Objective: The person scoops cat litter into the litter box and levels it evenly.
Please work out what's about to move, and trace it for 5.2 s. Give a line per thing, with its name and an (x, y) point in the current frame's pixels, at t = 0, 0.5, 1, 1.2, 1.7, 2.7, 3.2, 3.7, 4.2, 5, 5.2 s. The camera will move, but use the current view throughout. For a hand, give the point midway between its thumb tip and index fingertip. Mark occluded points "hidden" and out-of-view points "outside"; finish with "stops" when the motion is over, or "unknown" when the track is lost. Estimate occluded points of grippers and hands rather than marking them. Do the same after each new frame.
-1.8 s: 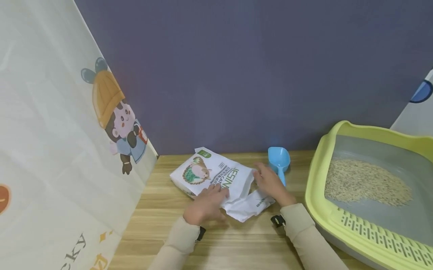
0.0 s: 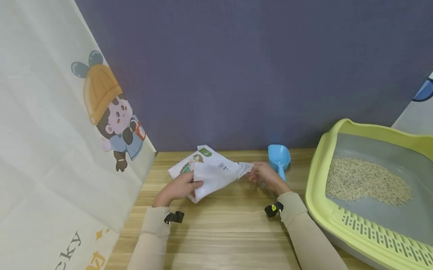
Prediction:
metal bag clip: hidden hidden hidden hidden hidden (256, 176) (259, 187) (255, 182) (248, 177) (238, 187) (236, 189)
left hand: (205, 184) (195, 178) (192, 175) (193, 174) (224, 185) (225, 183) (226, 181) stops
right hand: (250, 170) (247, 172) (246, 170) (249, 169) (249, 170) (264, 183) (263, 178) (259, 173) (253, 180) (245, 188) (243, 189)

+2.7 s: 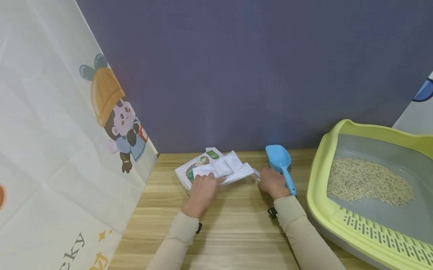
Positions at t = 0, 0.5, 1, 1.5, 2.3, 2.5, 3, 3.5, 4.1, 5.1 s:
metal bag clip: (257, 176) (261, 187) (256, 182) (249, 177) (239, 186) (238, 188) (232, 189) (237, 184) (237, 181) hidden
left hand: (226, 183) (228, 181) (229, 180) (229, 180) (229, 180) (229, 181) (229, 184) (222, 188) (218, 193) unknown
right hand: (265, 183) (264, 178) (260, 173) (255, 180) (246, 188) (245, 189) (240, 189) (243, 184) (244, 181) unknown

